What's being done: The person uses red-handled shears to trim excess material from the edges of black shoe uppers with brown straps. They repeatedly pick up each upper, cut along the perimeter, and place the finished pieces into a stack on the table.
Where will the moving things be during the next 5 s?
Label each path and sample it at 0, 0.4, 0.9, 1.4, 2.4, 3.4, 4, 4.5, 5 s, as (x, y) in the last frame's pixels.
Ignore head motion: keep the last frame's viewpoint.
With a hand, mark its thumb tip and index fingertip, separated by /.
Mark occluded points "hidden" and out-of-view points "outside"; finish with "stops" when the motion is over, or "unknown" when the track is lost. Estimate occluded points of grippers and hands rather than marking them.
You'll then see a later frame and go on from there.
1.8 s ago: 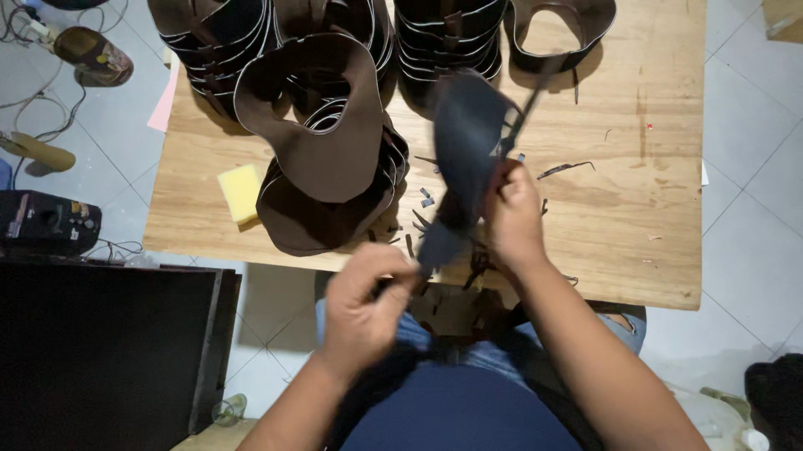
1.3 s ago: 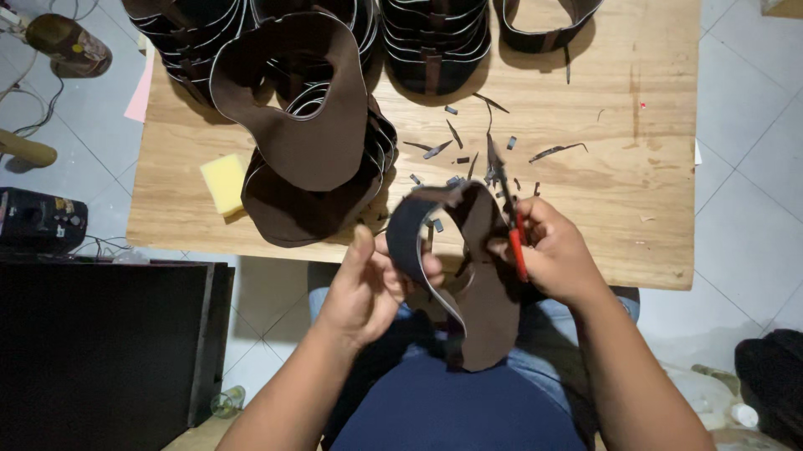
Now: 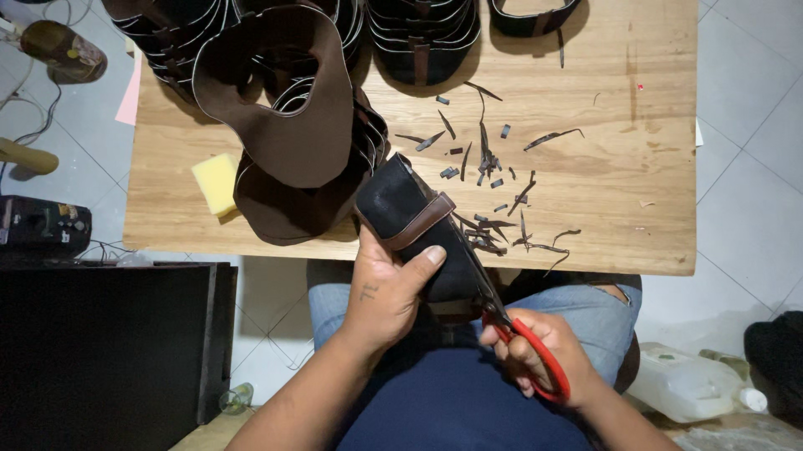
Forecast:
red-handled shears: (499, 318) (499, 316) (498, 319) (494, 319) (494, 314) (491, 305) (500, 310) (498, 302) (600, 209)
black shoe upper with brown strap: (417, 228) (420, 226) (422, 233) (423, 224) (428, 244) (433, 247) (422, 240) (426, 239) (491, 169)
left hand: (438, 253)/(414, 198) (441, 258)/(426, 208) (414, 244)/(419, 200) (421, 243)/(421, 204) (453, 265)/(431, 214) (462, 271)/(444, 220) (451, 262)/(438, 217) (443, 254)/(434, 210) (455, 275)/(445, 219)
right hand: (520, 344)/(488, 342) (517, 339)/(488, 341) (504, 343)/(489, 340) (499, 352)/(483, 345) (497, 339)/(480, 333) (489, 325)/(479, 325) (494, 341)/(490, 323) (494, 330)/(489, 319) (535, 239)/(561, 217)

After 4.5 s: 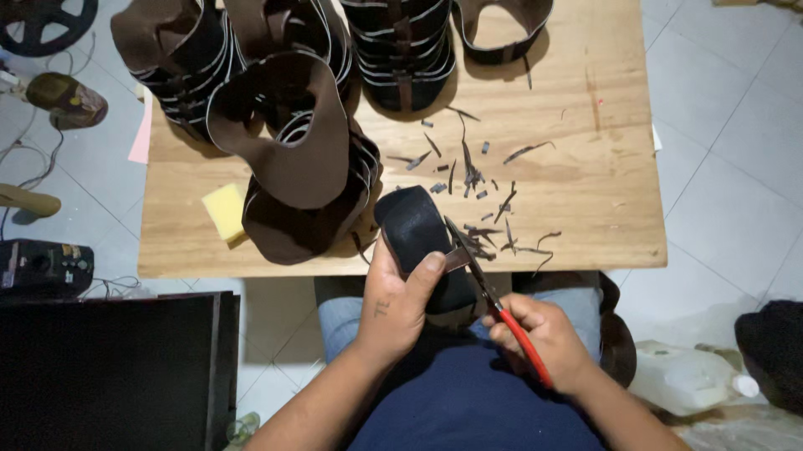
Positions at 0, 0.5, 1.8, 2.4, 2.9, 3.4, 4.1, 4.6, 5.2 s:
red-handled shears: (493, 303) (575, 209) (556, 203) (511, 198) (507, 194) (496, 199) (486, 285) stops
black shoe upper with brown strap: (422, 244) (479, 170) (506, 0) stops
black shoe upper with brown strap: (284, 128) (284, 128) (486, 182) (457, 173) (484, 175) (471, 195) (414, 200) (416, 206) (425, 212)
left hand: (438, 256)/(427, 219) (450, 276)/(437, 226) (441, 244)/(441, 195) (451, 205)/(437, 187) (445, 216)/(454, 197) (432, 201)/(432, 188) (433, 231)/(416, 195) (439, 236)/(422, 200) (435, 244)/(429, 205)
right hand: (492, 329)/(487, 320) (520, 240)/(542, 219) (498, 244)/(507, 208) (475, 220)/(492, 205) (473, 216)/(487, 192) (478, 214)/(488, 193) (487, 303)/(481, 304) (489, 307)/(482, 317) (487, 311)/(478, 315)

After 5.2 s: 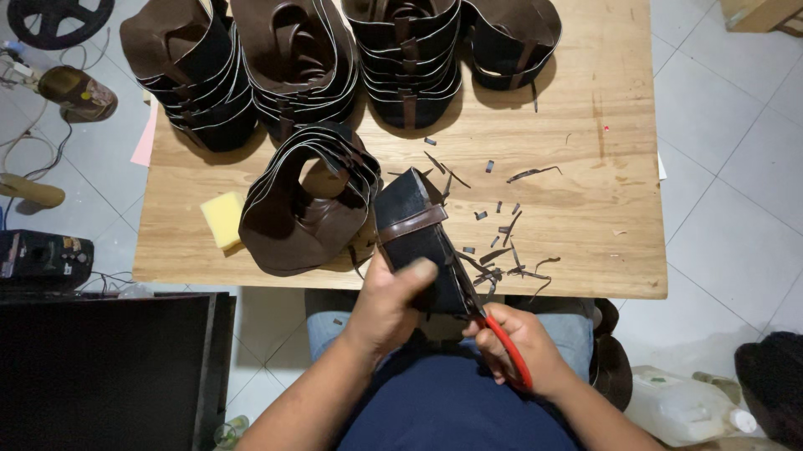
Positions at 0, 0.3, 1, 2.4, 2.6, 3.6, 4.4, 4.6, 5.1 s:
red-handled shears: (481, 313) (481, 311) (477, 312) (482, 311) (482, 309) (491, 290) (508, 279) (520, 258) (522, 256)
black shoe upper with brown strap: (419, 241) (407, 224) (409, 225) (424, 249) (424, 251) (419, 244) (418, 243) (433, 240) (432, 239)
left hand: (431, 267)/(427, 226) (414, 245)/(414, 215) (417, 247)/(416, 215) (427, 253)/(419, 222) (427, 256)/(420, 223) (420, 252)/(411, 214) (423, 258)/(416, 219) (453, 286)/(446, 239) (444, 287)/(449, 253)
right hand: (480, 334)/(472, 337) (479, 334)/(474, 335) (484, 326)/(468, 341) (477, 327)/(469, 333) (474, 327)/(470, 333) (489, 317)/(472, 305) (484, 309)/(485, 295) (481, 301)/(495, 268) (494, 298)/(498, 275)

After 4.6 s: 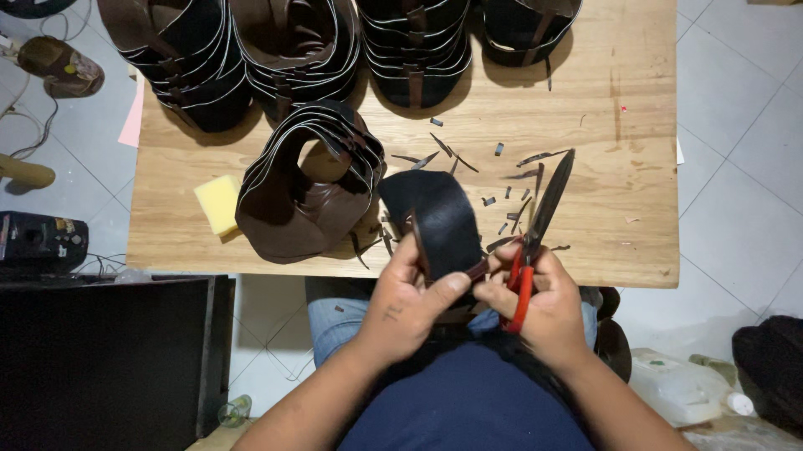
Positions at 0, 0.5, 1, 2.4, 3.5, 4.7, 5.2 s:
red-handled shears: (529, 248) (531, 245) outside (508, 154) (512, 271) (484, 314) (483, 313)
black shoe upper with brown strap: (439, 228) (437, 227) outside (525, 9) stops
black shoe upper with brown strap: (305, 190) (305, 190) (305, 190) (321, 187) (397, 246) (396, 232) (397, 232)
left hand: (460, 278)/(454, 228) (452, 280)/(457, 243) (373, 270)/(370, 247) (295, 180)/(271, 160) (416, 261)/(394, 202) (413, 256)/(405, 215) (419, 257)/(411, 216)
right hand: (488, 292)/(503, 257) (501, 289)/(505, 264) (599, 9)/outside (479, 180)/(496, 165) (507, 301)/(487, 272) (485, 338)/(473, 334) (482, 333)/(472, 335)

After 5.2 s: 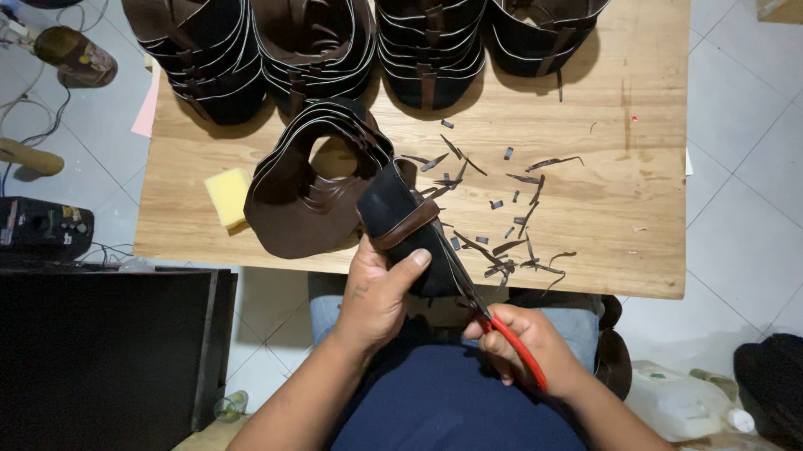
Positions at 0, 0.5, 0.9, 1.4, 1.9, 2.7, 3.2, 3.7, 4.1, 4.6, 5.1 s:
red-handled shears: (486, 316) (486, 315) (483, 309) (485, 311) (484, 312) (482, 314) (582, 264) (572, 251) (543, 267) (552, 240) (519, 266)
black shoe upper with brown strap: (406, 229) (404, 225) (413, 229) (417, 236) (421, 240) (418, 244) (438, 243) (438, 230) (433, 226) (439, 238) (433, 241)
left hand: (425, 256)/(419, 216) (424, 253)/(418, 213) (431, 259)/(433, 224) (414, 242)/(418, 207) (424, 251)/(422, 217) (431, 257)/(420, 222) (464, 291)/(466, 260) (470, 284)/(474, 245) (465, 265)/(469, 248) (466, 272)/(465, 253) (450, 264)/(448, 237)
right hand: (485, 335)/(474, 337) (489, 336)/(475, 338) (497, 323)/(475, 337) (486, 333)/(474, 334) (480, 337)/(470, 327) (482, 341)/(471, 332) (506, 299)/(527, 268) (497, 274)/(531, 245) (485, 280)/(512, 258) (496, 287)/(513, 251) (506, 298)/(504, 276)

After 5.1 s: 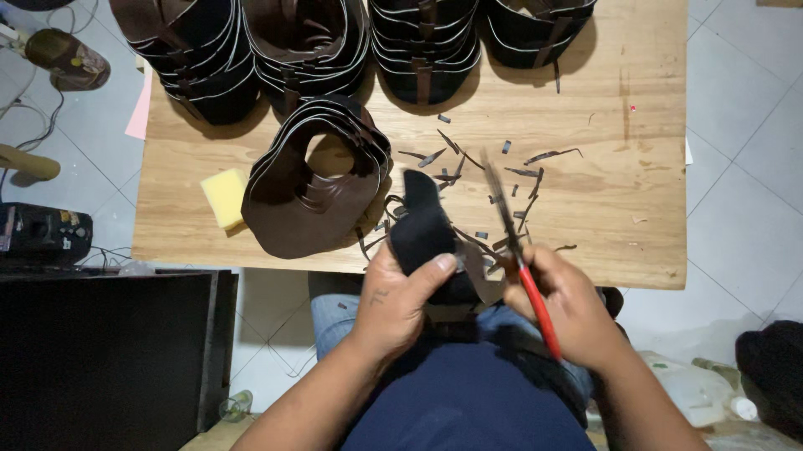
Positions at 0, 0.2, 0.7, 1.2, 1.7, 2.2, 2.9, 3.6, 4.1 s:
red-handled shears: (519, 261) (493, 300) (493, 303) (493, 304) (490, 302) (491, 303) (498, 291) (497, 304) (587, 241)
black shoe upper with brown strap: (432, 238) (422, 232) (425, 249) (435, 256) (433, 254) (432, 250) (430, 247) (424, 241) (472, 212)
left hand: (449, 261)/(447, 233) (441, 251)/(437, 228) (448, 256)/(436, 225) (452, 258)/(436, 216) (454, 258)/(437, 218) (453, 258)/(437, 212) (456, 265)/(445, 226) (445, 247)/(438, 222) (487, 310)/(476, 255)
right hand: (507, 293)/(505, 271) (489, 329)/(487, 318) (491, 327)/(479, 323) (503, 325)/(476, 330) (498, 321)/(471, 326) (493, 324)/(477, 327) (485, 315)/(487, 311) (489, 335)/(487, 325) (529, 277)/(555, 247)

